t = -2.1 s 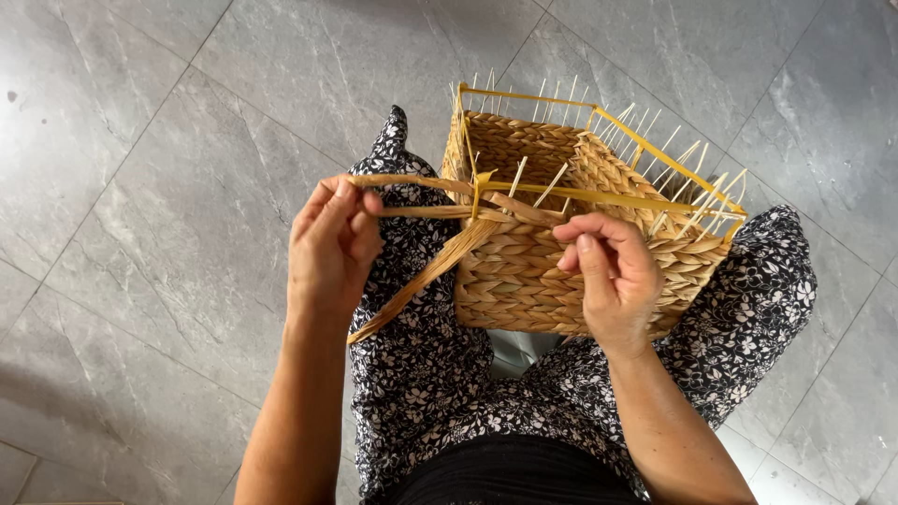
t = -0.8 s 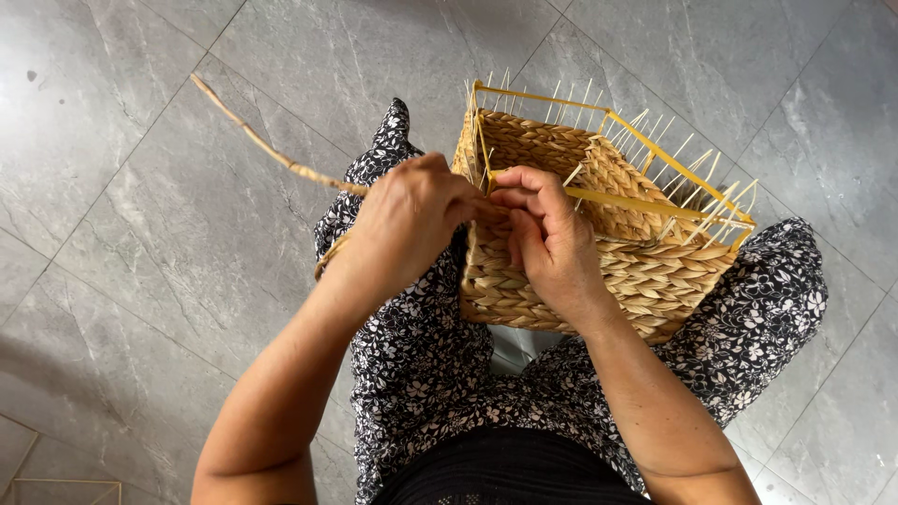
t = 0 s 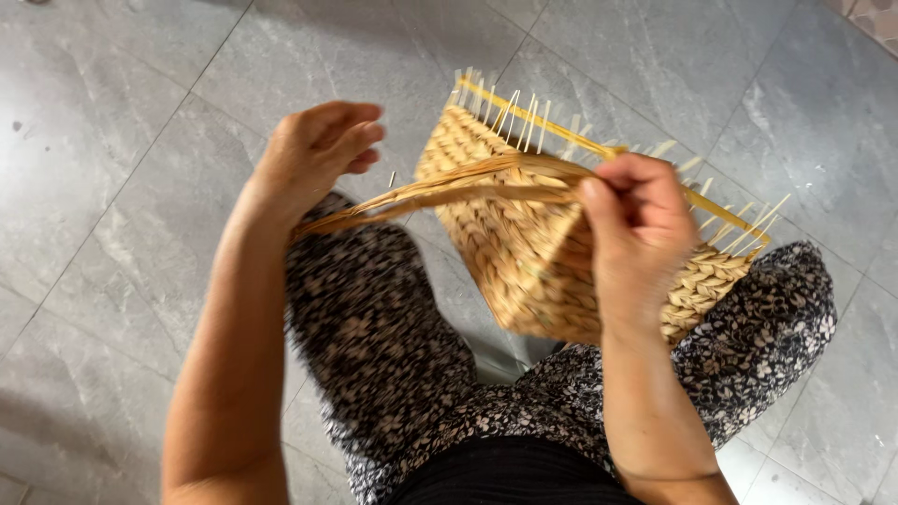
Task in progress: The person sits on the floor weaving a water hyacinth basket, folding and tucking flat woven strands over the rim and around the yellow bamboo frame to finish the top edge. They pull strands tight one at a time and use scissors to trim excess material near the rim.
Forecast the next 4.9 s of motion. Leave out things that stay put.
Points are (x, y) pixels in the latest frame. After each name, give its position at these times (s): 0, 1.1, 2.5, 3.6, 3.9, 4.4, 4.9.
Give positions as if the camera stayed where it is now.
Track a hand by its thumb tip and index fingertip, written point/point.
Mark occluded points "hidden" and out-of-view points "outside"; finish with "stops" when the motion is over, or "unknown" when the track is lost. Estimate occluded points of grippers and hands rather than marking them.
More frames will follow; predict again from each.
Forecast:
woven water hyacinth basket with yellow frame: (568, 224) (537, 289) (558, 246) (550, 241) (553, 239) (554, 241) (540, 246)
thin tan water hyacinth strand: (435, 201) (577, 305) (625, 209) (573, 155) (565, 174) (530, 220) (493, 238)
left hand: (376, 130)/(380, 115) (405, 297)/(387, 274) (595, 202)/(595, 203) (668, 204)/(661, 202) (661, 218)/(666, 197) (602, 235)/(576, 248) (673, 270)/(663, 197)
right hand: (587, 184)/(601, 173) (685, 262)/(685, 247) (677, 217)/(672, 204) (671, 208)/(671, 201) (659, 213)/(656, 208) (659, 207)/(666, 205) (653, 211)/(658, 207)

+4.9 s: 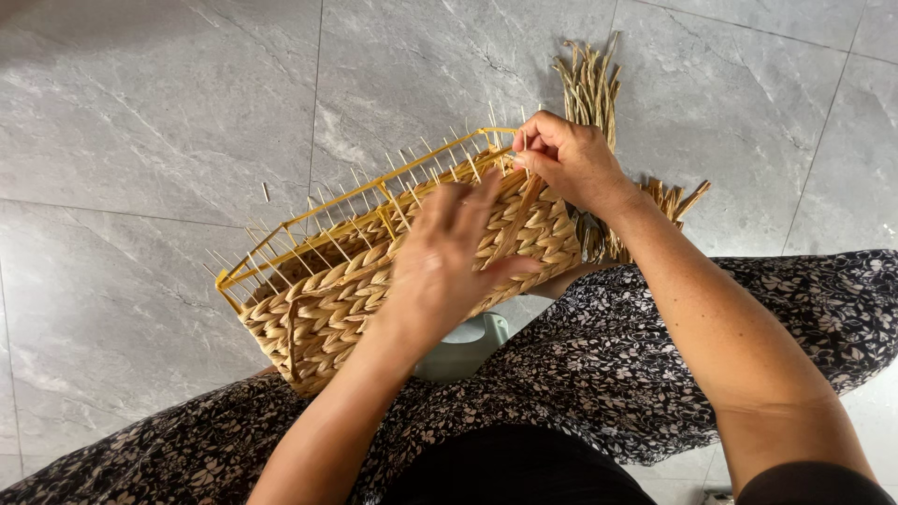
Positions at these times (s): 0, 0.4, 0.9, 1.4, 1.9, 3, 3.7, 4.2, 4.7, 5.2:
thin tan water hyacinth strand: (337, 281) (349, 264) (390, 109) (452, 71) (371, 223) (319, 236) (356, 231) (339, 244) (340, 250) (387, 252)
left hand: (530, 268)/(484, 181) (475, 203)/(470, 199) (499, 190)/(492, 187) (508, 181)/(509, 182) (450, 208)/(443, 209) (435, 205)/(426, 197) (473, 175)/(465, 173) (462, 207)/(448, 194) (449, 227)/(437, 226) (350, 256)/(343, 271)
right hand: (516, 158)/(521, 150) (527, 170)/(514, 162) (507, 166)/(504, 154) (519, 161)/(517, 150) (502, 176)/(501, 168) (479, 190)/(471, 178) (489, 171)/(486, 162) (477, 191)/(469, 180) (477, 191)/(477, 182) (477, 188)/(478, 182)

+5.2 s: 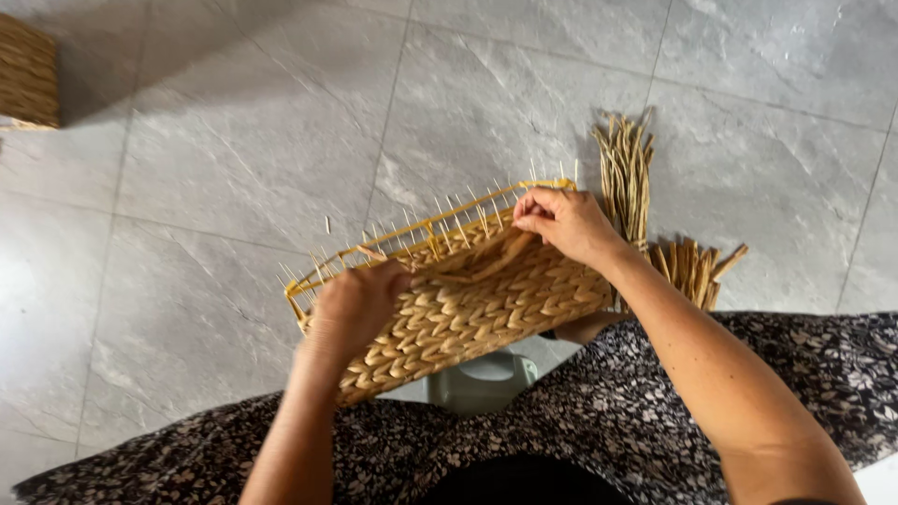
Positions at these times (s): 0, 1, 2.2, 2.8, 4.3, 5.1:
thin tan water hyacinth strand: (435, 272) (416, 268) (380, 228) (391, 239) (411, 330) (374, 176)
left hand: (405, 271)/(395, 286) (468, 314)/(453, 314) (494, 230)/(486, 238) (499, 240)/(490, 223) (473, 258)/(476, 241) (392, 208)/(435, 221)
right hand: (517, 224)/(519, 219) (520, 235)/(505, 222) (507, 220)/(505, 209) (503, 225)/(496, 225) (510, 200)/(508, 196) (490, 231)/(486, 221)

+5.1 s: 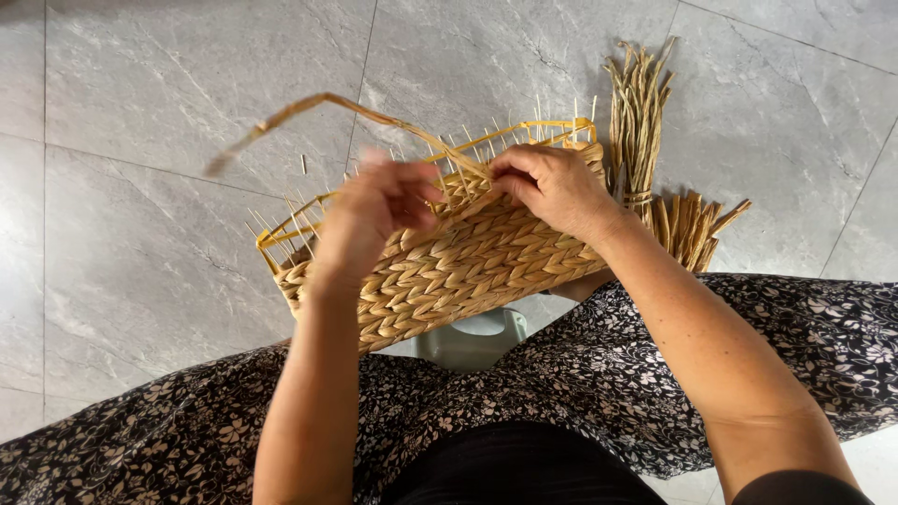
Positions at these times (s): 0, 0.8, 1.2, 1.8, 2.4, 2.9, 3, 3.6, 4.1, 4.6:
wide pale water hyacinth strand: hidden hidden hidden hidden (690, 203) (563, 139) (475, 96) (324, 274) (339, 271) (352, 262)
thin tan water hyacinth strand: (358, 109) (380, 200) (367, 223) (388, 230) (388, 230) (388, 230) (388, 230) hidden hidden hidden
left hand: (385, 154)/(436, 171) (468, 208)/(448, 181) (445, 231)/(422, 244) (201, 248)/(170, 236) (245, 212)/(240, 207) (201, 266)/(182, 252) (202, 340)/(160, 302) (429, 221)/(425, 205) (468, 185)/(466, 182) (480, 188)/(474, 179)
right hand: (497, 183)/(493, 171) (491, 188)/(483, 180) (485, 179)/(495, 180) (706, 152)/(700, 160) (691, 131)/(710, 128) (807, 62)/(845, 44) (627, 194)/(640, 200) (500, 179)/(493, 165) (498, 176)/(501, 168) (512, 194)/(513, 188)

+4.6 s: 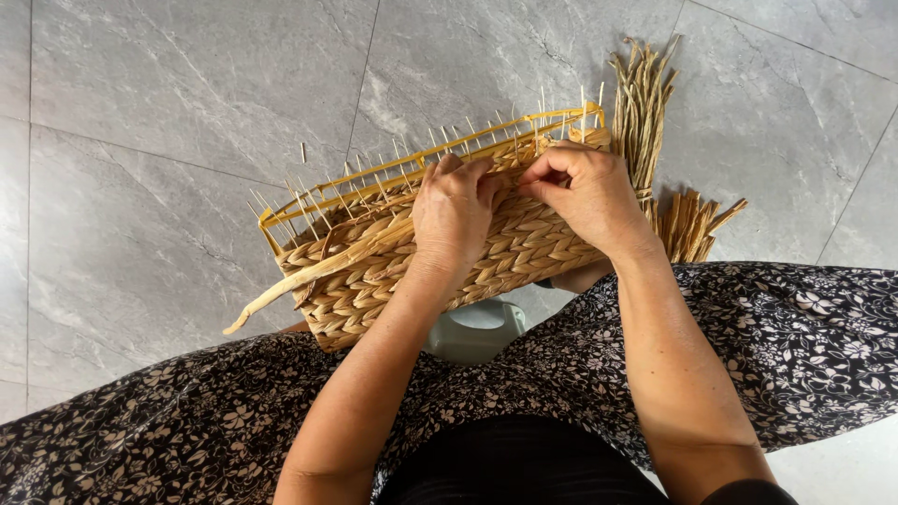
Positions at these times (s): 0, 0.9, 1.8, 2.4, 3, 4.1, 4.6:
wide pale water hyacinth strand: (362, 251) (352, 262) (349, 277) (337, 294) (352, 263) (408, 107) (320, 207)
left hand: (494, 179)/(488, 169) (479, 205)/(473, 186) (464, 167)/(459, 156) (429, 197)/(419, 200) (446, 213)/(445, 185) (464, 182)/(453, 179) (423, 203)/(404, 198)
right hand: (527, 186)/(528, 179) (496, 150)/(500, 148) (483, 166)/(483, 155) (476, 178)/(474, 171) (487, 152)/(486, 149) (477, 170)/(470, 156) (459, 186)/(455, 179)

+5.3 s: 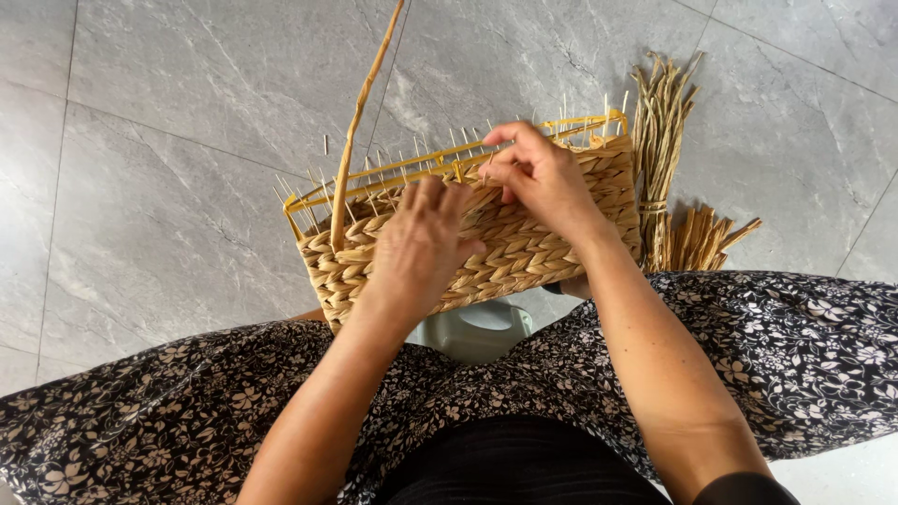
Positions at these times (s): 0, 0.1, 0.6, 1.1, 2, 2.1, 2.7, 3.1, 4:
wide pale water hyacinth strand: (341, 203) (342, 205) (339, 205) (374, 278) (326, 314) (335, 314) (344, 313) stops
thin tan water hyacinth strand: hidden hidden (398, 175) (382, 142) (409, 86) (439, 72) (457, 78) (438, 111) (525, 144)
left hand: (476, 236)/(457, 197) (466, 223)/(461, 192) (375, 194)/(342, 174) (440, 272)/(430, 264) (430, 206)/(428, 205) (440, 197)/(441, 197) (452, 176)/(449, 175) (441, 178)/(440, 177) (446, 181)/(434, 193)
right hand: (488, 165)/(494, 150) (500, 154)/(502, 145) (462, 183)/(467, 173) (467, 175)/(473, 164) (477, 194)/(464, 177) (478, 199)/(463, 182) (478, 162)/(487, 137) (462, 166)/(470, 156) (594, 80)/(586, 83)

